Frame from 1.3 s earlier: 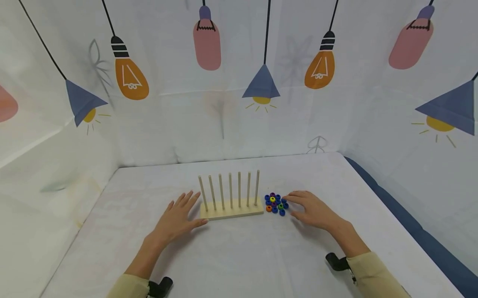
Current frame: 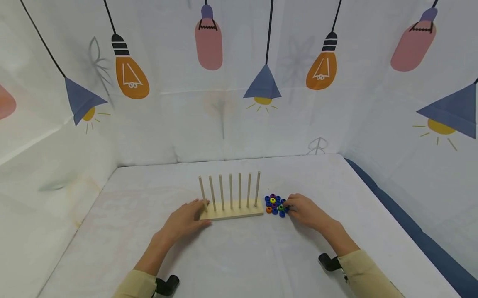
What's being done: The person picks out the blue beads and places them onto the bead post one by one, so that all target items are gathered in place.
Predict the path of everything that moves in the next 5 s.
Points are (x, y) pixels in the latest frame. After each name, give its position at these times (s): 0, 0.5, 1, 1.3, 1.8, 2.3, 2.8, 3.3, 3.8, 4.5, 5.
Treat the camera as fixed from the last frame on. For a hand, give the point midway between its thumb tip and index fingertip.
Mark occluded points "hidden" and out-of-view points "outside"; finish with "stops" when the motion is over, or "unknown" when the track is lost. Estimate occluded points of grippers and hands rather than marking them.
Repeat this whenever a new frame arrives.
blue bead: (287, 209) (287, 208) (288, 205) (286, 200) (281, 194) (277, 189) (272, 182) (268, 175) (263, 170) (259, 173) (258, 176)
right hand: (288, 213) (288, 214) (289, 210) (286, 204) (282, 197) (277, 192) (273, 185) (268, 179) (264, 173) (259, 175) (259, 178)

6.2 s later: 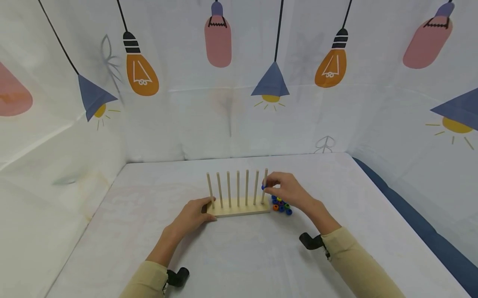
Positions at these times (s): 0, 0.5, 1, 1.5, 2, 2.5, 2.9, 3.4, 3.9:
blue bead: (264, 188) (264, 191) (263, 194) (262, 197) (262, 200) stops
right hand: (264, 191) (263, 194) (263, 198) (262, 202) (262, 205) (263, 206) (264, 206) (271, 205) (281, 208)

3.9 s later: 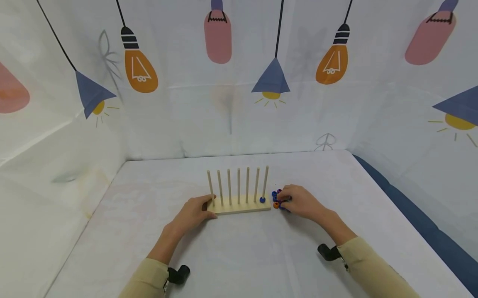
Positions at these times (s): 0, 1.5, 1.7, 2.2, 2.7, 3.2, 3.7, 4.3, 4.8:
blue bead: hidden (288, 211) (288, 210) (286, 201) (281, 193) (275, 184) (270, 179) (271, 172) (272, 168)
right hand: (282, 206) (290, 217) (289, 215) (287, 206) (281, 196) (276, 187) (271, 181) (272, 174) (272, 169)

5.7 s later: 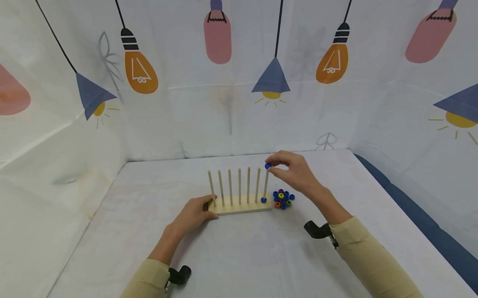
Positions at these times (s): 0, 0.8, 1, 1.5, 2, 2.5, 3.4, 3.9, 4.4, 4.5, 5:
blue bead: (267, 166) (266, 174) (266, 175) (265, 179) (265, 182) (264, 188) (264, 194) stops
right hand: (268, 167) (267, 176) (267, 178) (266, 181) (266, 186) (265, 190) (263, 196) (263, 200) (266, 199) (268, 199) (278, 203)

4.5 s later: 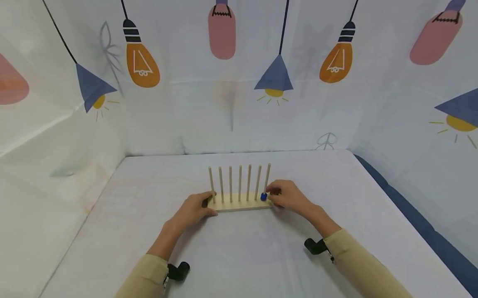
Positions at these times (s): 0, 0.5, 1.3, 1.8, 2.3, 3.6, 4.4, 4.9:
blue bead: hidden hidden (282, 206) (281, 209) (280, 207) (277, 195) (275, 182) (274, 175)
right hand: (269, 197) (279, 202) (284, 209) (282, 213) (279, 212) (277, 200) (274, 186) (273, 178)

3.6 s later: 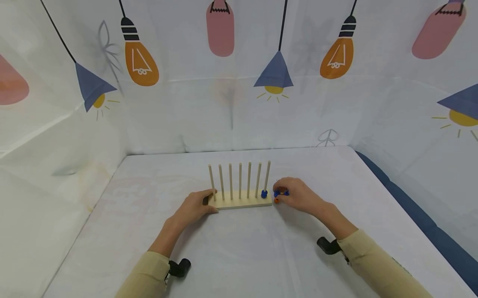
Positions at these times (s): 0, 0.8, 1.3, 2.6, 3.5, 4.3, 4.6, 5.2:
blue bead: (277, 193) (274, 180) (273, 173) (274, 159) (269, 163) (267, 171) (266, 175) (265, 179)
right hand: (277, 198) (274, 184) (273, 176) (273, 161) (269, 163) (268, 174) (267, 177) (266, 181)

